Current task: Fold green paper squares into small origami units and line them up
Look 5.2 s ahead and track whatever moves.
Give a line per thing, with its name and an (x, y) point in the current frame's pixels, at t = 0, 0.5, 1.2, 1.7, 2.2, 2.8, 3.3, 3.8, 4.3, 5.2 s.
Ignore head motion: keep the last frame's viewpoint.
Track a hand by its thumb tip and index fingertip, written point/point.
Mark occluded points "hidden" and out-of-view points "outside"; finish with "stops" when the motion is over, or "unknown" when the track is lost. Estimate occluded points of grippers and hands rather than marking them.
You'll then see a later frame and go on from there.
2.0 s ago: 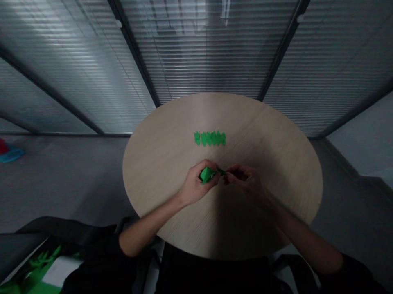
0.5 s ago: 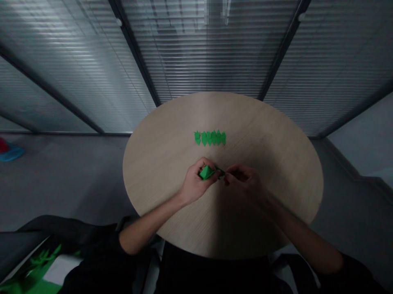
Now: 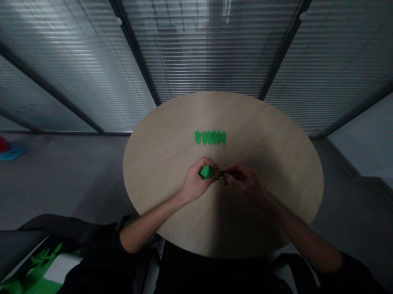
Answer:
partly folded green paper: (209, 171) (210, 173) (212, 174) (213, 174) (214, 175) (219, 176) (222, 169) (225, 170) (223, 176) (224, 175)
left hand: (220, 172)/(213, 173) (220, 174)/(216, 174) (219, 177)/(215, 169) (221, 179)/(219, 169) (222, 182)/(222, 168) (220, 188)/(226, 166) (219, 178)/(219, 171) (217, 168)/(215, 170) (218, 173)/(211, 167) (216, 168)/(213, 165)
right hand: (222, 176)/(223, 176) (222, 175)/(224, 178) (220, 177)/(221, 178) (222, 178)/(220, 178) (222, 177)/(220, 179) (223, 176)/(220, 177) (223, 171)/(223, 174) (230, 173)/(227, 160) (224, 177)/(224, 172) (225, 175)/(225, 174)

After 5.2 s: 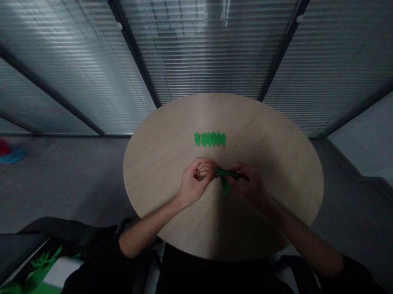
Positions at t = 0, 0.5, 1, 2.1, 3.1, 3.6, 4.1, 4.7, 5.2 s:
partly folded green paper: (224, 176) (224, 177) (225, 176) (226, 181) (225, 182) (224, 182) (213, 169) (219, 168) (226, 169)
left hand: (216, 170)/(213, 166) (216, 169)/(212, 167) (213, 165)/(213, 163) (218, 176)/(217, 176) (216, 175)/(214, 176) (217, 173)/(214, 173) (208, 158)/(202, 159) (215, 167)/(211, 165) (223, 183)/(219, 165)
right hand: (225, 176)/(225, 176) (225, 176)/(225, 175) (226, 176)/(225, 175) (223, 179)/(223, 180) (223, 178)/(222, 182) (224, 176)/(224, 183) (225, 182)/(226, 162) (229, 178)/(225, 167) (236, 168)/(234, 166)

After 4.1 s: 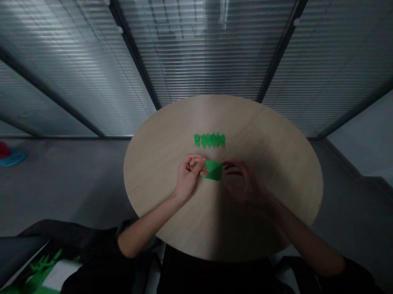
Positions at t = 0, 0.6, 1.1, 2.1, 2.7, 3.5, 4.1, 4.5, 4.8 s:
partly folded green paper: (213, 170) (219, 169) (225, 170) (226, 173) (225, 172) (223, 172) (225, 173) (227, 174) (228, 175)
left hand: (208, 159)/(202, 160) (215, 168)/(211, 166) (223, 183)/(218, 166) (219, 179)/(220, 177) (216, 175)/(216, 177) (216, 176)/(218, 177) (219, 178)/(219, 178) (219, 178)/(215, 179) (219, 179)/(215, 177)
right hand: (225, 182)/(225, 163) (228, 178)/(225, 168) (236, 169)/(233, 167) (228, 179)/(225, 176) (229, 177)/(225, 176) (231, 177)/(224, 175) (228, 176)/(226, 177) (229, 175)/(228, 176) (229, 175)/(230, 177)

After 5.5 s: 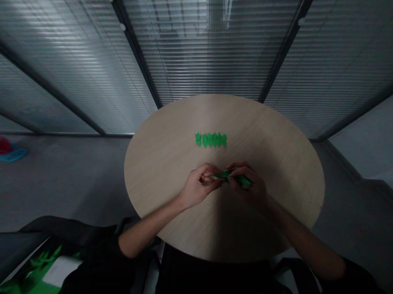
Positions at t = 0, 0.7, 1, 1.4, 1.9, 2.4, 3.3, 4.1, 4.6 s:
partly folded green paper: (230, 176) (226, 174) (225, 172) (225, 173) (227, 176) (231, 177) (235, 178) stops
left hand: (224, 183)/(220, 177) (218, 179)/(218, 178) (218, 177)/(216, 177) (219, 178)/(218, 177) (222, 182)/(223, 178) (221, 181)/(217, 179) (221, 180)/(216, 181) (219, 182)/(215, 181) (226, 180)/(226, 181)

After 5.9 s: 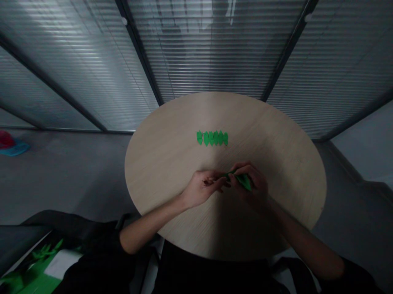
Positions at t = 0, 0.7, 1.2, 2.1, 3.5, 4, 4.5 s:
partly folded green paper: (239, 179) (239, 178) (238, 178) (235, 178) (230, 177) stops

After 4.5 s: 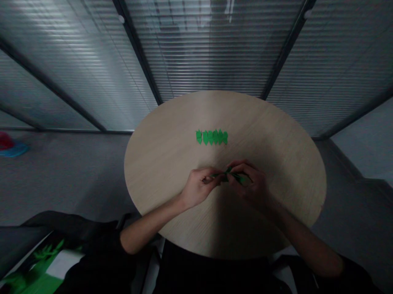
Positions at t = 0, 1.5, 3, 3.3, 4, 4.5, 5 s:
partly folded green paper: (230, 176) (221, 173) (216, 175) (216, 176) (212, 174) stops
left hand: (222, 177)/(224, 179) (221, 176)/(220, 177) (224, 179)/(220, 175) (225, 181)/(220, 177) (223, 175)/(214, 175) stops

